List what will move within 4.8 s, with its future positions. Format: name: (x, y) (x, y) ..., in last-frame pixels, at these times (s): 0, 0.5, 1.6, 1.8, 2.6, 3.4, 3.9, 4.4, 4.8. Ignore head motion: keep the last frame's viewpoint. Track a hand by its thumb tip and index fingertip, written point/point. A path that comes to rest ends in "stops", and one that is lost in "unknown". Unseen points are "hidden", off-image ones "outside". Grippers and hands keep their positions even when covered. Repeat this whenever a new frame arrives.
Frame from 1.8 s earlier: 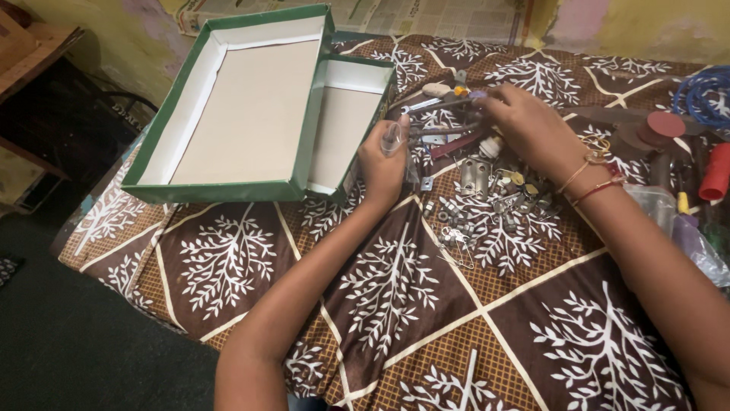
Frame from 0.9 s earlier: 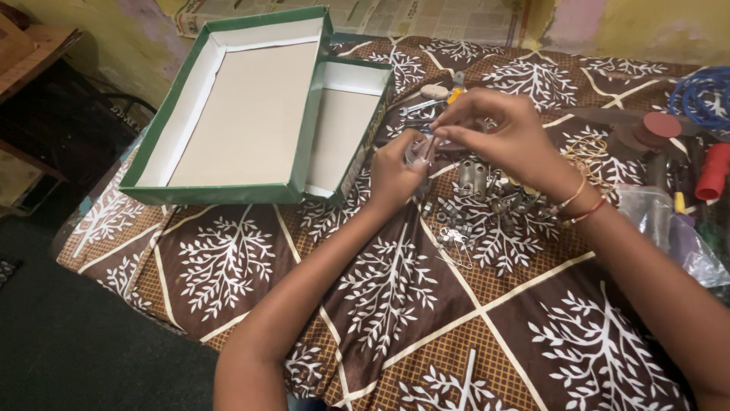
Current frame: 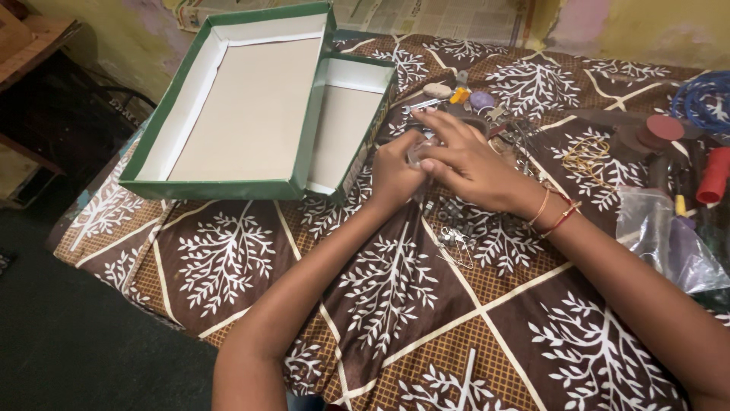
small clear zip bag of hardware: (420, 155) (412, 136) (427, 154) (423, 153) (423, 161) (407, 152) (389, 143) stops
left hand: (432, 155)/(426, 146) (428, 120)/(418, 136) (442, 150)/(436, 145) (436, 150)/(432, 147) (439, 159)/(434, 148) (420, 144)/(417, 142) (399, 121)/(392, 145) stops
right hand: (428, 166)/(414, 160) (456, 147)/(468, 138) (459, 131)/(448, 104) (448, 139)/(444, 126) (429, 165)/(435, 152) (432, 156)/(414, 145) (419, 190)/(412, 174) (420, 187)/(433, 182) (416, 181)/(423, 170)

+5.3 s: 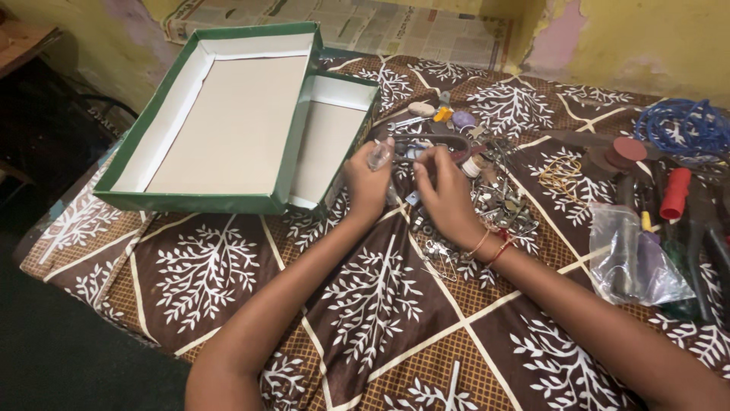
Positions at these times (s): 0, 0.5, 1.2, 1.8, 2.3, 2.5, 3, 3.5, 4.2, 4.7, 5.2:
small clear zip bag of hardware: (381, 158) (415, 178) (404, 175) (398, 170) (402, 175) (403, 171) (398, 165) (393, 156) (394, 155) (399, 160) (399, 164)
dark metal tongs: (429, 139) (429, 139) (429, 139) (429, 139) (429, 139) (429, 139) (429, 136) (429, 132) (428, 122) (507, 133) (533, 132)
left hand: (392, 142)/(383, 164) (425, 178)/(424, 169) (412, 176)/(415, 160) (404, 170)/(404, 165) (409, 173)/(408, 159) (414, 170)/(408, 170) (410, 161)/(404, 156) (409, 144)/(397, 161) (409, 144)/(398, 158) (413, 151)/(404, 154) (414, 156)/(406, 159)
right hand: (418, 166)/(423, 161) (431, 160)/(433, 155) (415, 170)/(411, 161) (417, 186)/(403, 168) (412, 177)/(413, 169) (410, 178)/(408, 170) (421, 166)/(412, 142) (444, 164)/(448, 155) (471, 135)/(472, 126) (553, 107)/(552, 100) (451, 179)/(445, 158)

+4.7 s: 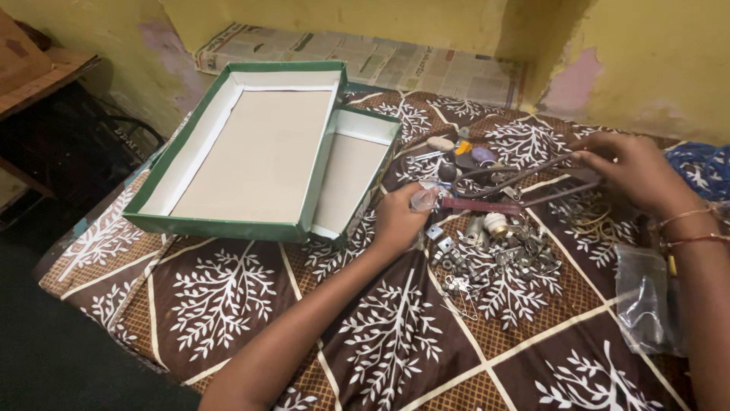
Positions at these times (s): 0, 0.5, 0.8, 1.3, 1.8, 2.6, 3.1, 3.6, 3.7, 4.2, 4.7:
small clear zip bag of hardware: (423, 201) (423, 205) (423, 203) (422, 203) (425, 203) (426, 205) (421, 201) (421, 203) (423, 200) (428, 203) (442, 207)
dark metal tongs: (536, 184) (583, 207) stops
flat maroon strip: (479, 205) (468, 207) (484, 171) (520, 170) stops
left hand: (438, 193)/(428, 195) (438, 198)/(430, 200) (439, 196)/(429, 202) (439, 196)/(432, 194) (440, 196)/(434, 194) (442, 199)/(432, 200) (444, 193)/(429, 200) (445, 198)/(431, 198) (446, 200)/(428, 184) (441, 212)/(437, 186) (437, 193)/(432, 182)
right hand: (578, 157)/(576, 150) (474, 222)/(469, 201) (519, 194)/(518, 178) (544, 194)/(544, 176) (494, 229)/(487, 204) (500, 224)/(483, 196) (494, 213)/(475, 193) (510, 208)/(493, 197) (512, 191)/(495, 179) (437, 216)/(437, 207) (472, 190)/(465, 187)

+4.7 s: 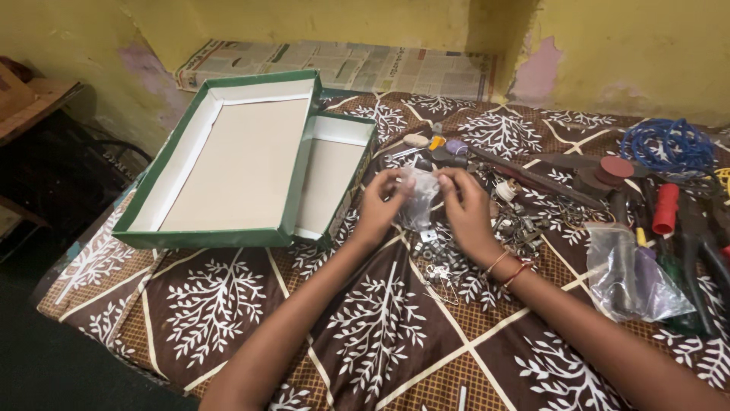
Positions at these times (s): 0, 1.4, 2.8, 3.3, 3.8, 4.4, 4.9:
small clear zip bag of hardware: (417, 199) (520, 230) (516, 236) (511, 235) (508, 230) (513, 230) (517, 233)
left hand: (411, 185)/(407, 175) (507, 206)/(505, 204) (509, 214)/(511, 212) (506, 206)/(506, 209) (494, 200)/(489, 203) (503, 207)/(502, 208) (511, 216)/(510, 212)
right hand: (442, 179)/(437, 177) (543, 209)/(553, 186) (521, 222)/(532, 187) (518, 218)/(534, 182) (525, 212)/(549, 177) (536, 210)/(554, 182) (525, 216)/(540, 184)

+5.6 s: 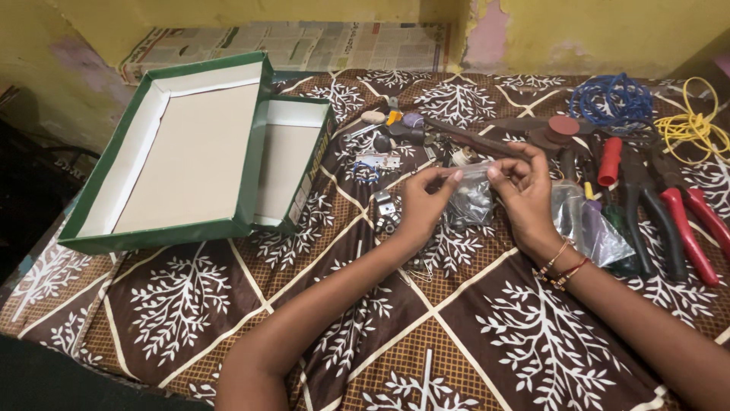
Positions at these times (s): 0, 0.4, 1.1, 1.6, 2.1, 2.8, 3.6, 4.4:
small clear zip bag of hardware: (472, 195) (472, 199) (457, 186) (497, 148) (555, 152) (606, 164) (608, 186) (598, 173)
dark metal tongs: (500, 150) (500, 150) (500, 150) (500, 150) (500, 150) (500, 150) (513, 133) (485, 81)
left hand: (459, 175)/(459, 174) (462, 181)/(465, 177) (439, 168)/(441, 172) (469, 169)/(473, 159) (533, 184)/(518, 178) (571, 172)/(538, 189) (539, 140)/(528, 129) (468, 79)/(463, 76)
right hand: (492, 172)/(509, 146) (473, 185)/(473, 165) (461, 203)/(478, 155) (496, 160)/(498, 142) (562, 174)/(554, 164) (605, 177)/(645, 111) (590, 182)/(593, 165) (562, 211)/(577, 152)

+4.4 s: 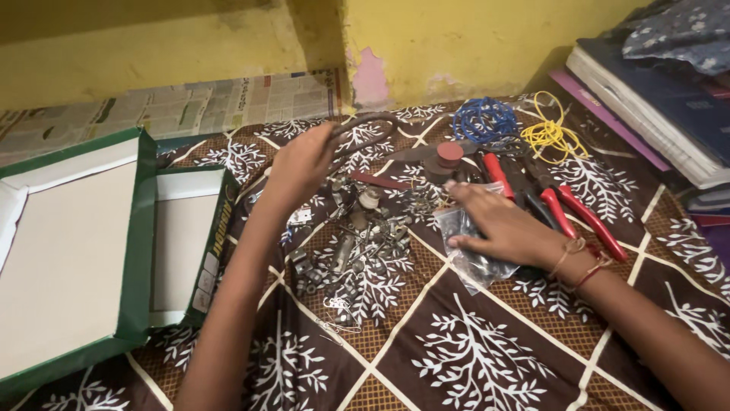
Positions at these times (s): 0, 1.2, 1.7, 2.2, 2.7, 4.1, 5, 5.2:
dark metal tongs: (356, 137) (335, 177) (335, 177) (335, 177) (335, 177) (335, 177) hidden hidden
stack of red-brown sanding discs: (447, 155) (447, 155) (437, 149) (425, 141) (476, 105) (489, 141) (484, 152) (484, 152)
bunch of tan rubber bands: (424, 200) (424, 200) (376, 208) (388, 197) (401, 186) hidden (432, 149) (432, 149)
left hand: (338, 139)/(334, 135) (361, 204)/(366, 191) (359, 214)/(355, 203) (400, 176)/(368, 110) (400, 204)/(394, 207) (468, 131)/(462, 125) (381, 199)/(379, 184) (370, 213)/(370, 191)
right hand: (454, 241)/(454, 184) (395, 242)/(369, 202) (397, 189)/(381, 157) (417, 167)/(404, 124) (465, 121)/(478, 82) (477, 156)/(478, 131) (405, 230)/(405, 185) (392, 226)/(394, 188)

